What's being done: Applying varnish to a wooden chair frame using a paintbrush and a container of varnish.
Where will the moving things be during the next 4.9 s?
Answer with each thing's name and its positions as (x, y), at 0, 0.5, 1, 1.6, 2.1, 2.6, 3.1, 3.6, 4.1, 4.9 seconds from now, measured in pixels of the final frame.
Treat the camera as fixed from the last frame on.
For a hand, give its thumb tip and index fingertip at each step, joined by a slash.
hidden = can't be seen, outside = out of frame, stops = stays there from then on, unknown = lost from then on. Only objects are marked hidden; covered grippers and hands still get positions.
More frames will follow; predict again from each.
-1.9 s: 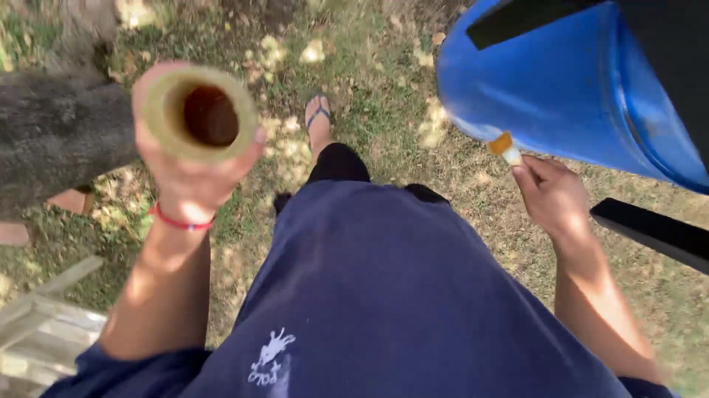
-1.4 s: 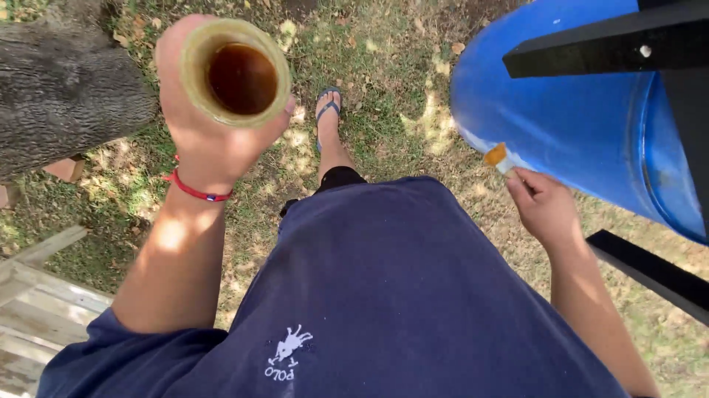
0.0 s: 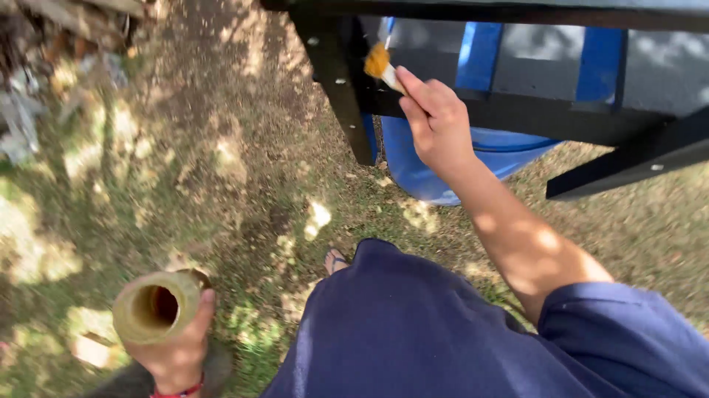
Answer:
yellowish glass varnish jar: (163, 304) (172, 288) (177, 273) (164, 262) (172, 251) (170, 256) (178, 249) (180, 240) (191, 226) (183, 231)
small wooden-handled paintbrush: (397, 83) (380, 73) (366, 88) (363, 139) (385, 126) (370, 44) (388, 108) (391, 136) (390, 151) (398, 172)
left hand: (210, 295)/(167, 287) (221, 283)/(156, 266) (225, 264)/(166, 248) (212, 258)/(144, 243) (214, 247)/(157, 226) (216, 265)/(149, 229) (221, 248)/(164, 218) (214, 245)/(163, 212) (225, 233)/(176, 201) (220, 237)/(184, 214)
right hand: (406, 99)/(400, 72) (392, 88)/(382, 71) (366, 112)/(371, 118) (358, 146)/(357, 156) (386, 124)/(387, 145) (376, 41)/(394, 75) (385, 106)/(399, 126) (390, 131)/(397, 147) (389, 150)/(400, 161) (404, 183)/(403, 184)

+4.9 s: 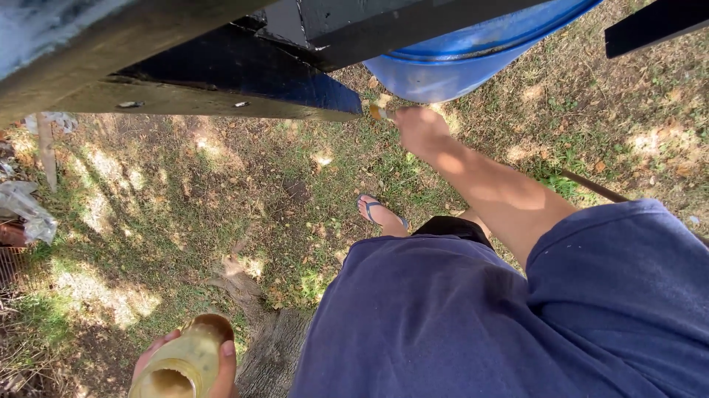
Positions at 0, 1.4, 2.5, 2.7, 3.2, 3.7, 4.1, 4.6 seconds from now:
yellowish glass varnish jar: (186, 359) (187, 359) (193, 357) (193, 350) (179, 325) (164, 308) (206, 313) (270, 376)
small wooden-handled paintbrush: (393, 117) (396, 126) (374, 68) (396, 108) (440, 47) (406, 71) (544, 34) (631, 383)
left hand: (229, 340)/(177, 335) (234, 330)/(155, 337) (236, 340)/(168, 336) (233, 334)/(171, 328) (223, 314)/(159, 305) (209, 305)/(146, 289) (251, 317)/(194, 291) (276, 363)/(239, 343)
right hand: (407, 128)/(406, 129) (409, 132)/(407, 146) (370, 82)/(370, 95) (402, 110)/(410, 129) (443, 54)/(452, 80) (398, 111)/(399, 88) (529, 67)/(524, 63) outside

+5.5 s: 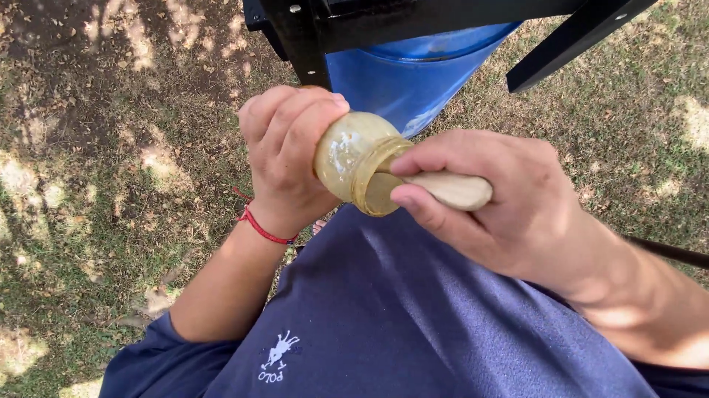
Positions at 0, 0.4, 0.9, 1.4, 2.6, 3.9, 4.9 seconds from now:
yellowish glass varnish jar: (352, 155) (350, 159) (310, 159) (280, 155) (348, 101) (220, 139) (239, 136)
small wooden-handled paintbrush: (401, 179) (406, 181) (331, 197) (312, 169) (460, 78) (391, 41) (470, 38)
left hand: (353, 130)/(340, 110) (347, 139)/(334, 116) (304, 142)/(293, 120) (277, 136)/(266, 114) (367, 115)/(336, 72) (246, 155)/(212, 114) (267, 151)/(236, 112)
right hand: (401, 200)/(401, 170) (401, 201)/(398, 182) (332, 217)/(319, 189) (322, 195)/(326, 166) (503, 75)/(483, 68) (397, 64)/(396, 51) (468, 58)/(467, 45)

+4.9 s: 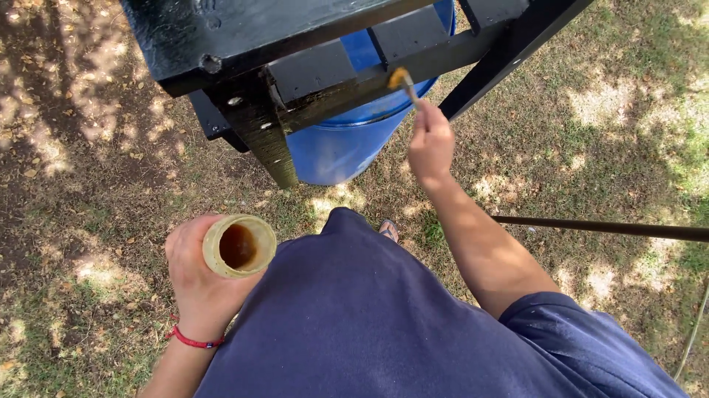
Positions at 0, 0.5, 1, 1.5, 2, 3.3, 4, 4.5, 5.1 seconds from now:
yellowish glass varnish jar: (238, 245) (256, 242) (265, 244) (269, 251) (272, 246) (273, 245) (268, 253) (262, 264) (242, 288)
small wooden-handled paintbrush: (414, 98) (373, 108) (454, 78) (408, 93) (433, 79) (407, 89) (461, 80) (434, 89) (307, 143)
left hand: (269, 251)/(230, 224) (290, 246)/(248, 216) (299, 249)/(258, 215) (304, 253)/(262, 219) (307, 250)/(265, 216) (306, 246)/(265, 215) (304, 254)/(256, 222) (299, 262)/(246, 231) (277, 280)/(227, 260)
right hand: (417, 115)/(412, 104) (381, 130)/(378, 115) (459, 98)/(450, 93) (424, 114)/(419, 101) (436, 99)/(436, 74) (420, 119)/(409, 88) (459, 112)/(456, 102) (440, 102)/(434, 104) (323, 159)/(326, 157)

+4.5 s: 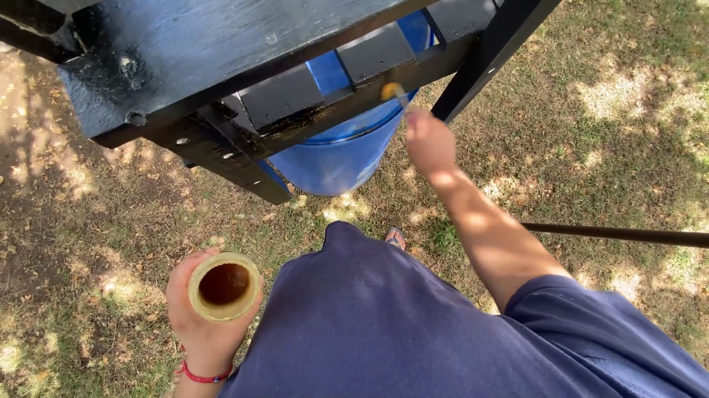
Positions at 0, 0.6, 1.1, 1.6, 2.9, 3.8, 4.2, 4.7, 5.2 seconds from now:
yellowish glass varnish jar: (224, 286) (204, 310) (206, 323) (193, 335) (198, 326) (196, 316) (185, 313) (192, 311) (216, 304)
small wooden-handled paintbrush: (405, 105) (285, 165) (307, 141) (283, 160) (289, 173) (346, 135) (289, 162) (394, 112) (294, 159)
left hand: (263, 283)/(207, 256) (240, 301)/(189, 284) (238, 313)/(187, 297) (231, 323)/(173, 310) (234, 310)/(179, 300) (233, 310)/(175, 292) (223, 309)/(167, 288) (231, 304)/(177, 284) (253, 301)/(202, 278)
right hand: (411, 118)/(408, 119) (302, 178)/(304, 176) (315, 150)/(311, 158) (299, 173)/(302, 179) (294, 182)/(298, 194) (352, 149)/(348, 145) (300, 171)/(301, 176) (388, 132)/(383, 126) (309, 171)/(302, 169)

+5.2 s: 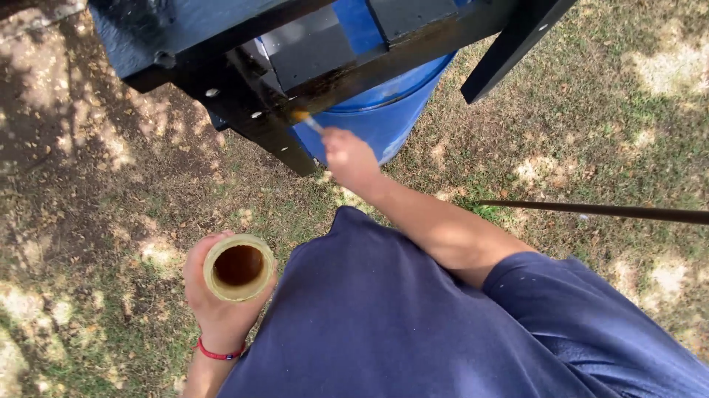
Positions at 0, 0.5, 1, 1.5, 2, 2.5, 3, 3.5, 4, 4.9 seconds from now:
yellowish glass varnish jar: (238, 266) (286, 239) (248, 264) (251, 253) (273, 236) (260, 244) (242, 243) (234, 246) (229, 255) (230, 255)
small wooden-handled paintbrush: (318, 128) (506, 46) (313, 124) (398, 74) (488, 69) (383, 55) (372, 63) (382, 37) (369, 39) (359, 20)
left hand: (274, 266)/(225, 241) (319, 240)/(279, 209) (286, 257)/(239, 233) (288, 252)/(239, 225) (308, 238)/(264, 206) (294, 242)/(248, 214) (273, 242)/(228, 218) (266, 245)/(217, 224) (261, 250)/(211, 231) (263, 251)/(210, 233)
right hand: (333, 141)/(326, 140) (502, 60)/(488, 66) (325, 136)/(324, 145) (401, 88)/(392, 101) (491, 85)/(489, 74) (384, 59)/(365, 44) (375, 71)/(360, 75) (386, 33)/(372, 48) (367, 33)/(370, 54) (388, 10)/(378, 23)

